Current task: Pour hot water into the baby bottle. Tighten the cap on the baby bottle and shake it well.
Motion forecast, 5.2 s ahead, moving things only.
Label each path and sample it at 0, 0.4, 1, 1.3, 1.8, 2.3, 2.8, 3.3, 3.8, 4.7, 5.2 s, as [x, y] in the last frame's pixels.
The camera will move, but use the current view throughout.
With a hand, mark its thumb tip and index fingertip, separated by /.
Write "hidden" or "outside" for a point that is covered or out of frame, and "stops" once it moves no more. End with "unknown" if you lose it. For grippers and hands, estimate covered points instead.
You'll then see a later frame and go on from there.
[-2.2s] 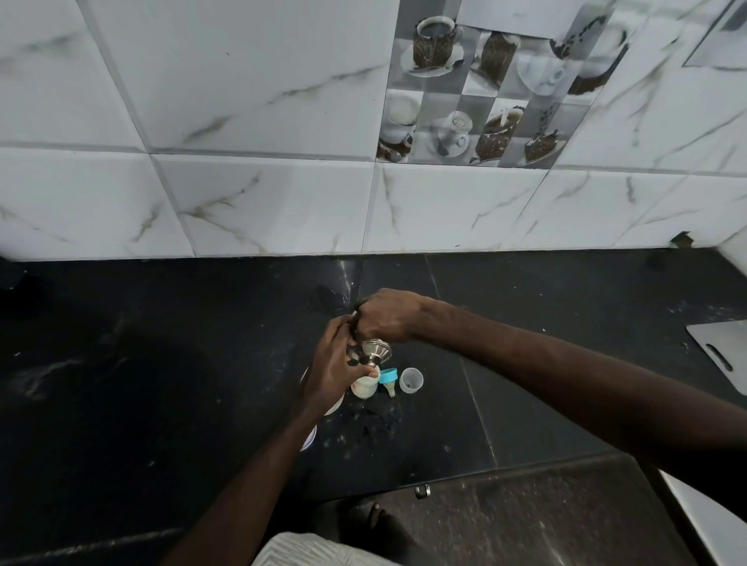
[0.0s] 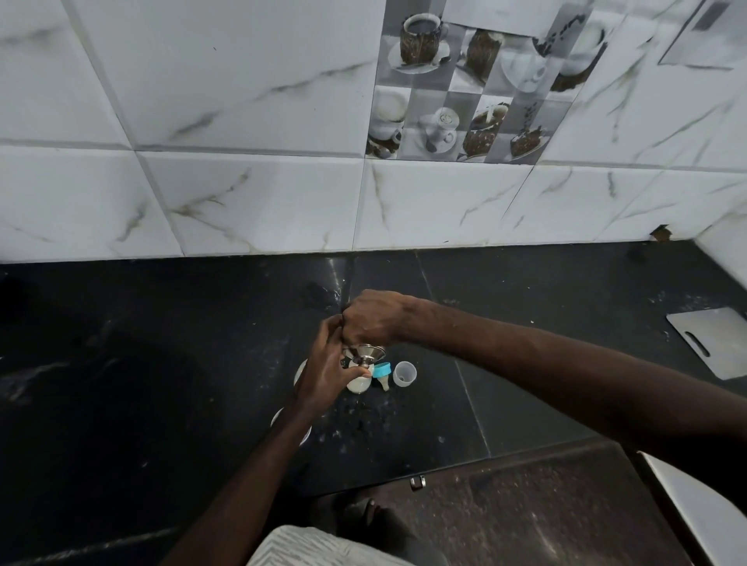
small steel kettle: [368, 351] [367, 352] [370, 346] [374, 334] [375, 305] [351, 299] [332, 286] [322, 278] [321, 284] [316, 277] [316, 277]
teal ring with nipple: [382, 373] [382, 373] [382, 373] [382, 373] [382, 373] [382, 373] [382, 373] [382, 373] [380, 371] [365, 364] [361, 360]
left hand: [372, 373]/[358, 330] [372, 376]/[356, 330] [370, 371]/[356, 333] [367, 359]/[358, 320] [380, 329]/[367, 286] [354, 309]/[353, 279] [329, 299]/[332, 269] [322, 290]/[321, 267] [317, 298]/[319, 265] [364, 382]/[355, 366] [368, 376]/[354, 358]

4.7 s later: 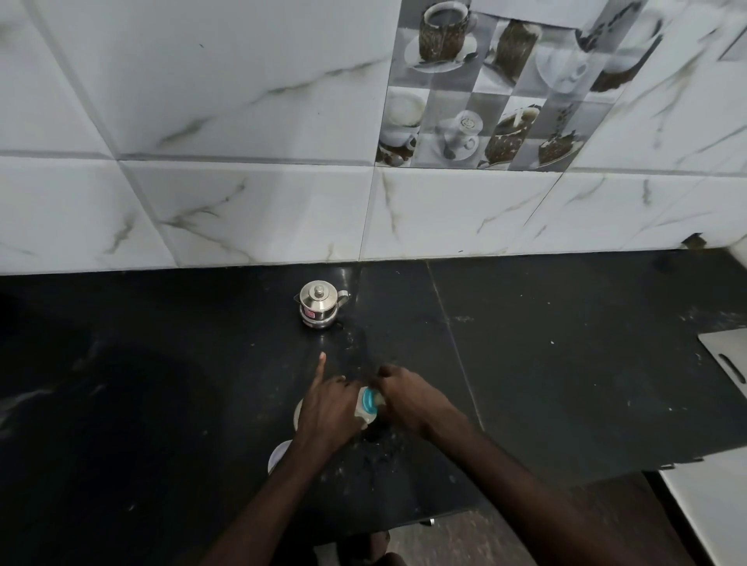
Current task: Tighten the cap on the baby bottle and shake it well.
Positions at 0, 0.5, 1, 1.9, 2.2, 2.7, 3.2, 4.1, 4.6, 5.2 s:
baby bottle: [362, 408] [362, 404] [362, 403] [366, 403] [371, 396] [370, 397] [377, 395] [382, 386] [385, 392] [386, 385]
teal ring with nipple: [371, 400] [367, 397] [368, 396] [374, 395] [381, 388] [377, 391] [384, 385] [391, 377] [396, 384] [393, 373]
left hand: [370, 421]/[361, 399] [375, 415]/[359, 391] [375, 415]/[355, 394] [377, 408]/[366, 390] [381, 408]/[368, 380] [377, 411]/[374, 373] [389, 405]/[378, 373] [393, 399]/[385, 366] [402, 405]/[392, 368] [401, 400]/[389, 365]
right hand: [378, 407]/[372, 389] [371, 409]/[364, 381] [368, 408]/[371, 378] [375, 409]/[370, 378] [390, 398]/[375, 369] [373, 402]/[379, 372] [383, 398]/[379, 372] [399, 387]/[376, 364] [391, 373]/[424, 374] [384, 380]/[399, 352]

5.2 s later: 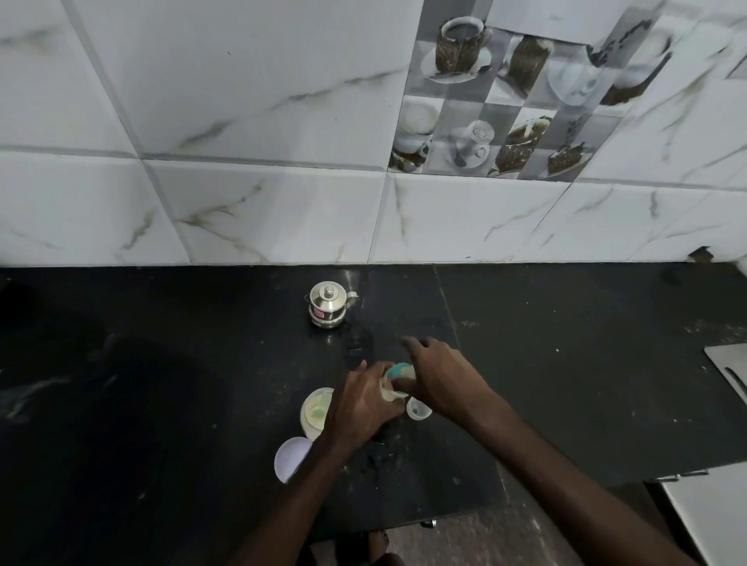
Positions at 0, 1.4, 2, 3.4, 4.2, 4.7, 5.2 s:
baby bottle: [392, 386] [385, 378] [386, 379] [431, 363] [417, 365] [416, 372] [436, 355]
teal ring with nipple: [400, 373] [392, 372] [392, 368] [444, 341] [418, 336] [421, 346] [452, 338]
clear bottle cover: [419, 408] [399, 356] [398, 360] [451, 321] [420, 321] [423, 327] [460, 318]
left hand: [407, 401]/[397, 366] [404, 389]/[386, 362] [407, 388]/[389, 360] [334, 331]/[332, 324] [447, 355]/[422, 287] [433, 374]/[429, 320] [348, 301]/[319, 268]
right hand: [392, 380]/[407, 353] [402, 368]/[396, 332] [396, 384]/[396, 353] [421, 368]/[468, 295] [395, 375]/[460, 285] [407, 384]/[450, 293] [416, 369]/[469, 300]

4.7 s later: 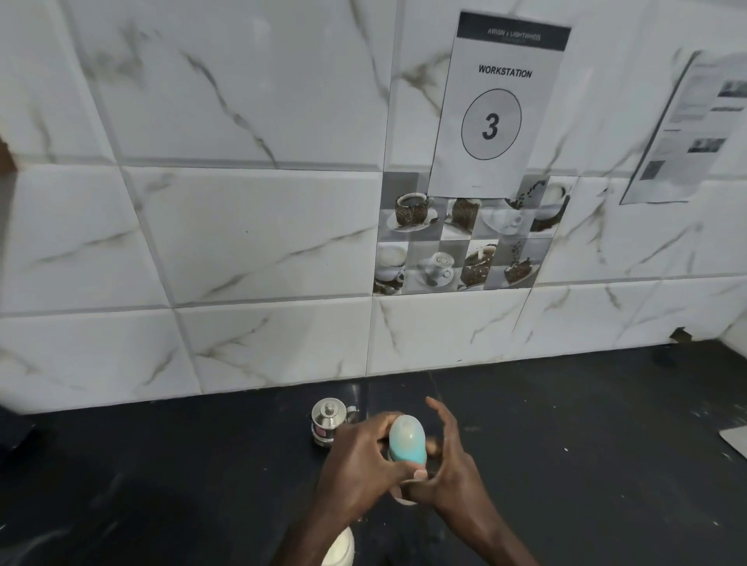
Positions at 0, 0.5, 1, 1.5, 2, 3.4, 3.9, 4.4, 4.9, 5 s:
baby bottle: [406, 478] [423, 457] [424, 444] [405, 455] [419, 445] [398, 492] [393, 527] [404, 503] [396, 494] [396, 493]
teal ring with nipple: [407, 452] [434, 438] [441, 427] [412, 433] [433, 426] [404, 470] [395, 500] [410, 480] [401, 465] [400, 463]
clear bottle cover: [407, 433] [439, 418] [451, 412] [415, 415] [441, 410] [408, 451] [394, 481] [413, 460] [402, 446] [402, 444]
left hand: [421, 478]/[411, 425] [339, 414]/[316, 386] [330, 417]/[310, 408] [326, 428]/[309, 414] [323, 438]/[308, 424] [331, 456]/[318, 435] [330, 465]/[316, 441] [342, 481]/[334, 451] [403, 523]/[394, 454] [403, 522]/[392, 455]
right hand: [400, 492]/[427, 398] [407, 476]/[440, 403] [410, 471]/[446, 403] [398, 461]/[425, 392] [405, 464]/[443, 399] [393, 496]/[418, 425] [387, 521]/[405, 445] [397, 506]/[423, 431] [386, 505]/[406, 422] [387, 502]/[407, 418]

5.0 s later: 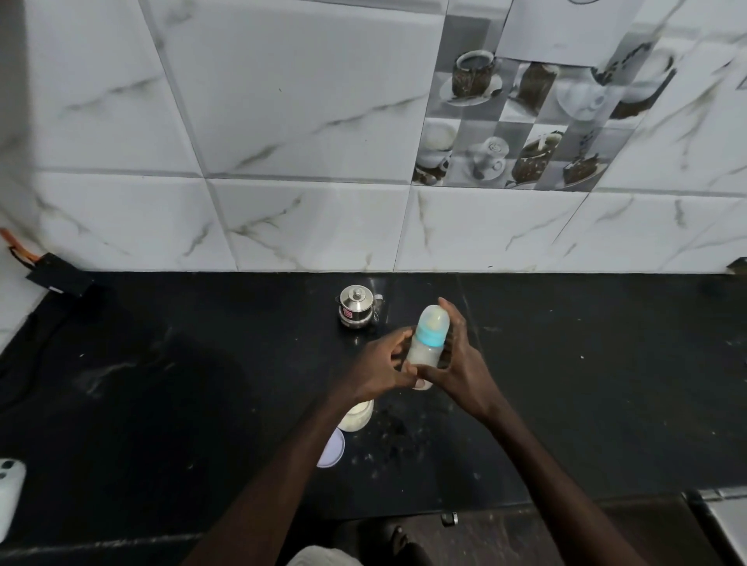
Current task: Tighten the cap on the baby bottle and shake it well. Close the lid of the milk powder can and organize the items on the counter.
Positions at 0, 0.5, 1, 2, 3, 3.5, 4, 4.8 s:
baby bottle: [424, 359] [423, 357] [412, 392] [377, 327] stops
teal ring with nipple: [431, 335] [430, 331] [415, 377] [379, 315] stops
clear bottle cover: [434, 319] [432, 315] [417, 366] [380, 305] stops
milk powder jar: [356, 414] [356, 414] [356, 414] [356, 414] [358, 407] [341, 415] stops
round lavender lid: [330, 448] [330, 448] [330, 448] [326, 439] [353, 379] [347, 396] [346, 392] [342, 398]
left hand: [423, 388]/[418, 335] [424, 370]/[419, 332] [391, 396]/[387, 354] [340, 447]/[311, 372] [369, 393]/[347, 377] [345, 387]/[358, 385] [367, 408]/[344, 359] [368, 417]/[330, 376]
right hand: [411, 369]/[439, 300] [429, 358]/[440, 304] [409, 400]/[417, 372] [396, 374]/[402, 358] [377, 384]/[365, 356] [345, 407]/[344, 379] [347, 411]/[349, 381] [351, 417]/[338, 378]

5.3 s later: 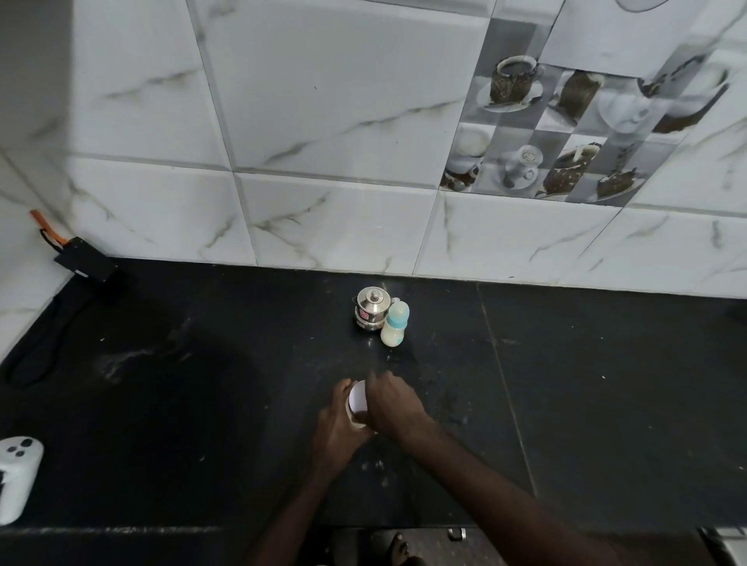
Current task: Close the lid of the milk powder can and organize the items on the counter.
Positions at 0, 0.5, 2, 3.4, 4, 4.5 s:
milk powder jar: [356, 414] [359, 415] [360, 332] [367, 339] stops
round lavender lid: [361, 398] [365, 401] [359, 320] [363, 323] stops
left hand: [380, 425]/[354, 381] [385, 425]/[352, 384] [377, 334]/[340, 305] [374, 322]/[349, 289] [367, 342]/[355, 310] [373, 354]/[348, 312]
right hand: [364, 406]/[370, 387] [362, 400]/[380, 393] [396, 328]/[393, 298] [401, 346]/[409, 315] [404, 358]/[417, 323] [410, 358]/[413, 326]

